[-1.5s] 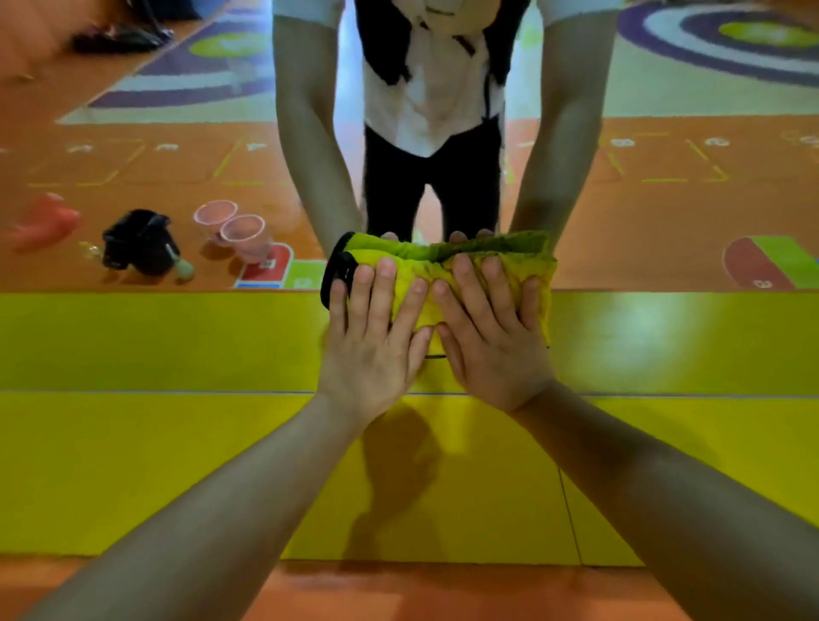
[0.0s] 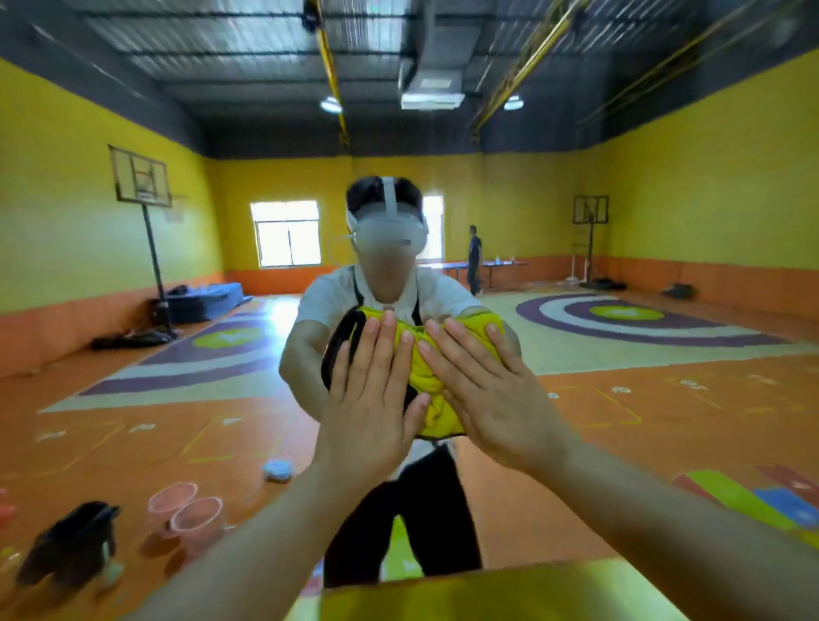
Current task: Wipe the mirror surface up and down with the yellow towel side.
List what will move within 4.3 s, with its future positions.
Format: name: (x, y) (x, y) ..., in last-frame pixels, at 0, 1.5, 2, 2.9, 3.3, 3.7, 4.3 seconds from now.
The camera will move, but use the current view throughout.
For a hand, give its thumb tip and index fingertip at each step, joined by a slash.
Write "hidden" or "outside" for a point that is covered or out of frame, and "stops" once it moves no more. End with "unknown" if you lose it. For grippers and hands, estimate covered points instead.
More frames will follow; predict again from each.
yellow towel with black trim: (420, 371) outside outside (555, 279) (546, 446) (539, 613) outside
left hand: (421, 390)/(400, 334) outside outside (551, 301)/(545, 250) (548, 483)/(537, 427) outside/(529, 594) outside
right hand: (451, 383)/(431, 337) outside outside (565, 295)/(570, 243) (552, 470)/(554, 422) outside/(546, 593) outside

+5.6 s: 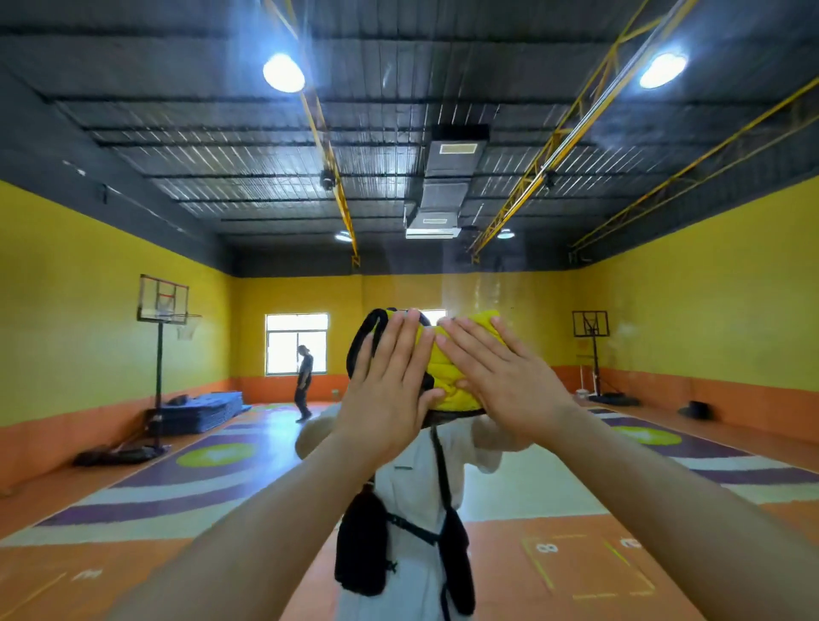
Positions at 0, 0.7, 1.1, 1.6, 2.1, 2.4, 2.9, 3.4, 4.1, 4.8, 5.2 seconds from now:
yellow towel with black trim: (435, 365) (519, 203) (529, 286) (537, 378) (544, 535) outside outside outside outside (637, 463) (630, 252)
left hand: (437, 384)/(420, 330) (521, 214)/(508, 165) (526, 293)/(518, 250) (526, 388)/(520, 342) (540, 557)/(531, 501) outside outside outside outside (596, 476)/(626, 427) (592, 264)/(624, 211)
right hand: (461, 375)/(448, 331) (543, 215)/(531, 174) (540, 289)/(538, 248) (550, 377)/(547, 334) (554, 543)/(549, 493) outside outside outside outside (670, 476)/(653, 425) (657, 262)/(646, 214)

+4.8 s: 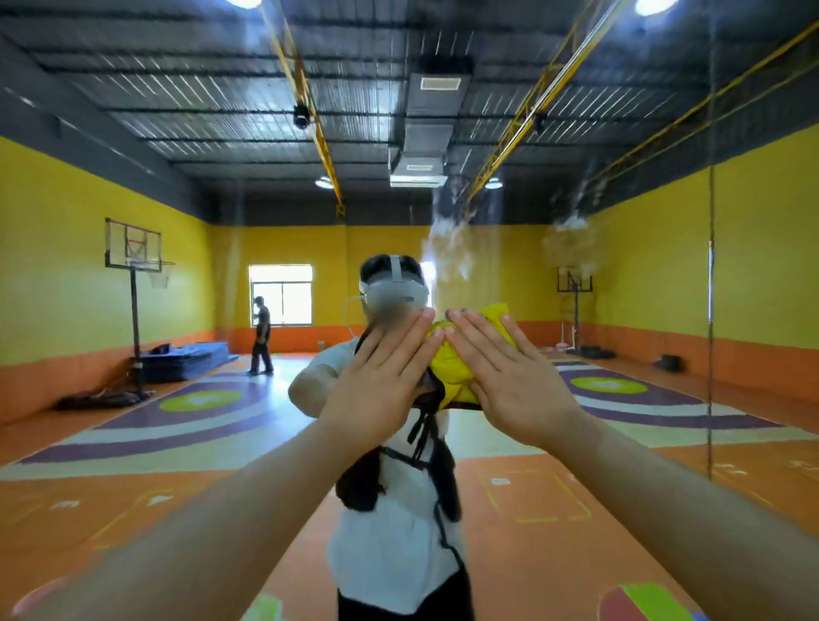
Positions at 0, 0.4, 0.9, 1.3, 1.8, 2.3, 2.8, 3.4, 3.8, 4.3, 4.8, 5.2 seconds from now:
yellow towel with black trim: (442, 361) (457, 142) (446, 116) (446, 176) (450, 343) (408, 232) (479, 90) (550, 114) (563, 160) (573, 297) (562, 463) outside
left hand: (409, 376)/(431, 325) (424, 158)/(449, 92) (427, 74)/(423, 54) (435, 173)/(428, 137) (441, 347)/(429, 303) (396, 214)/(384, 175) (470, 68)/(461, 27) (546, 98)/(536, 62) (553, 144)/(544, 104) (567, 293)/(560, 251) (552, 467)/(539, 423) outside
right hand: (475, 374)/(456, 322) (482, 151)/(473, 97) (460, 99)/(462, 63) (459, 177)/(462, 138) (459, 347)/(463, 307) (416, 221)/(419, 181) (489, 75)/(484, 42) (570, 79)/(559, 66) (577, 144)/(578, 109) (584, 292)/(585, 254) (566, 466)/(567, 424) outside

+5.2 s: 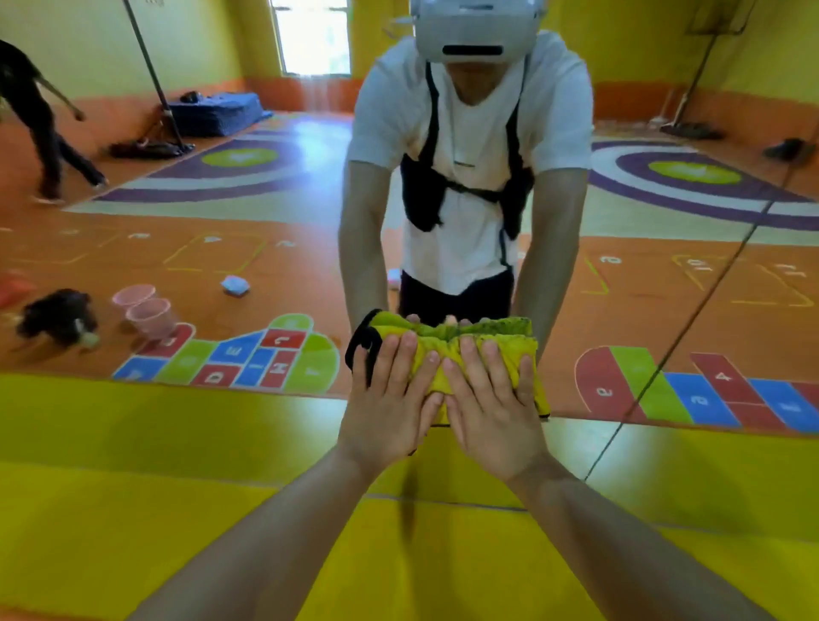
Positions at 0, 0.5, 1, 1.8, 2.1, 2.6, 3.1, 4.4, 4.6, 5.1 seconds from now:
yellow towel with black trim: (444, 375) (441, 481) (442, 490) (449, 256) outside hidden hidden outside (699, 140) (555, 425)
left hand: (440, 392)/(429, 343) (438, 491)/(430, 462) (441, 505)/(432, 469) (456, 295)/(430, 211) outside unknown
right hand: (447, 392)/(450, 350) (451, 485)/(446, 467) (446, 501)/(446, 474) (493, 282)/(464, 230) outside unknown

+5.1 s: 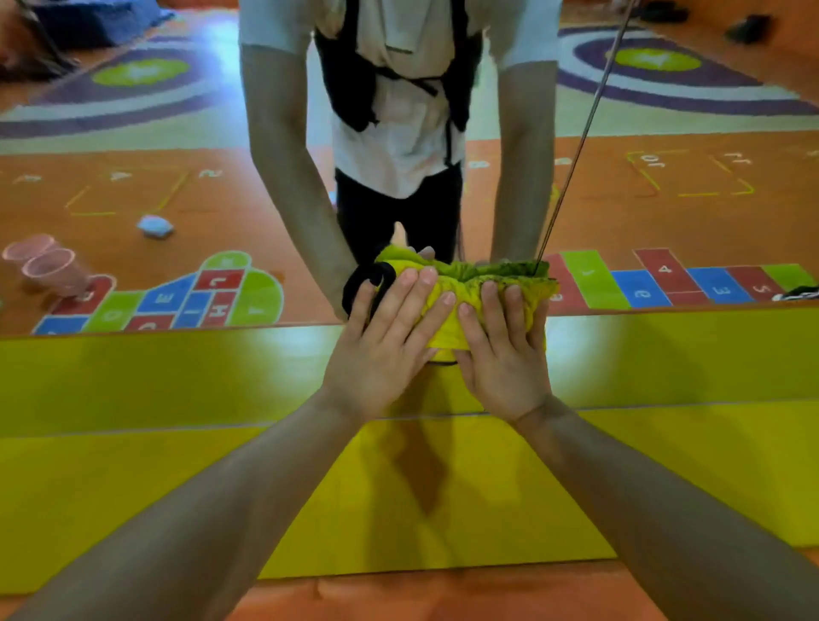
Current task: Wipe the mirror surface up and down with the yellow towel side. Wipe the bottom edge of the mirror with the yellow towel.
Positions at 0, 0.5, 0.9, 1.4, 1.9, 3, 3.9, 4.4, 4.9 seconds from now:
yellow towel with black trim: (450, 314) (442, 386) (436, 427) (450, 501) (440, 508) (451, 506) (485, 488) (408, 490) (280, 496)
left hand: (438, 338)/(441, 290) (416, 400)/(436, 371) (419, 459)/(430, 424) (442, 515)/(437, 494) (413, 511)/(421, 485) (382, 562)/(374, 532) (382, 575)/(385, 538) (252, 583)/(257, 539) (94, 592)/(112, 546)
right hand: (456, 340)/(465, 298) (466, 405)/(452, 373) (456, 458)/(447, 419) (468, 510)/(459, 491) (471, 477)/(472, 432) (445, 499)/(460, 459) (439, 462)/(461, 423) (364, 461)/(399, 424) (241, 466)/(284, 429)

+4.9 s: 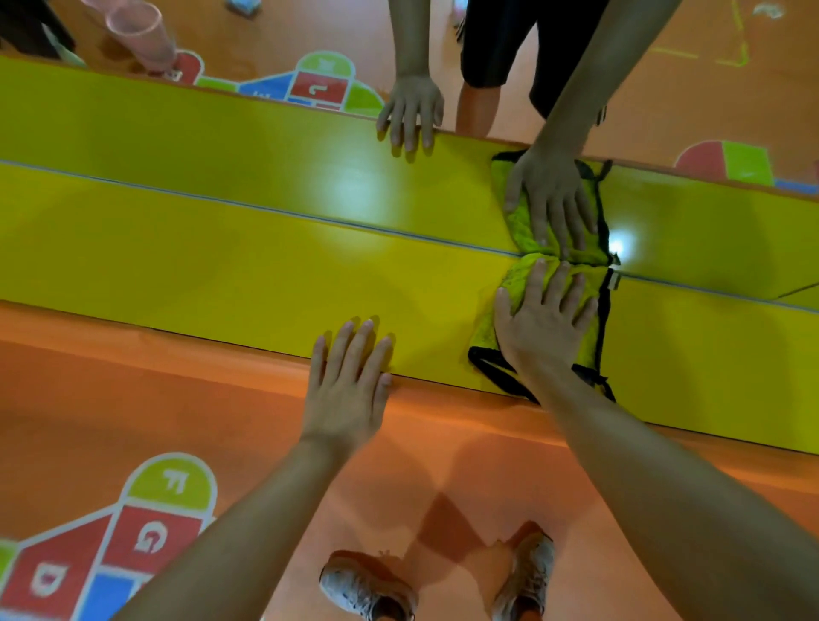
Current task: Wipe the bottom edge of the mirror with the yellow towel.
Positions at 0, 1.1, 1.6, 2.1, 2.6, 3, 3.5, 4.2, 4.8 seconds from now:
yellow towel with black trim: (543, 330) (283, 280) (118, 249) outside outside outside outside outside outside
left hand: (382, 371)/(380, 336) (115, 297)/(124, 264) outside outside outside outside outside outside outside
right hand: (505, 292)/(546, 265) (237, 247)/(286, 219) (70, 218)/(119, 188) outside outside outside outside outside outside

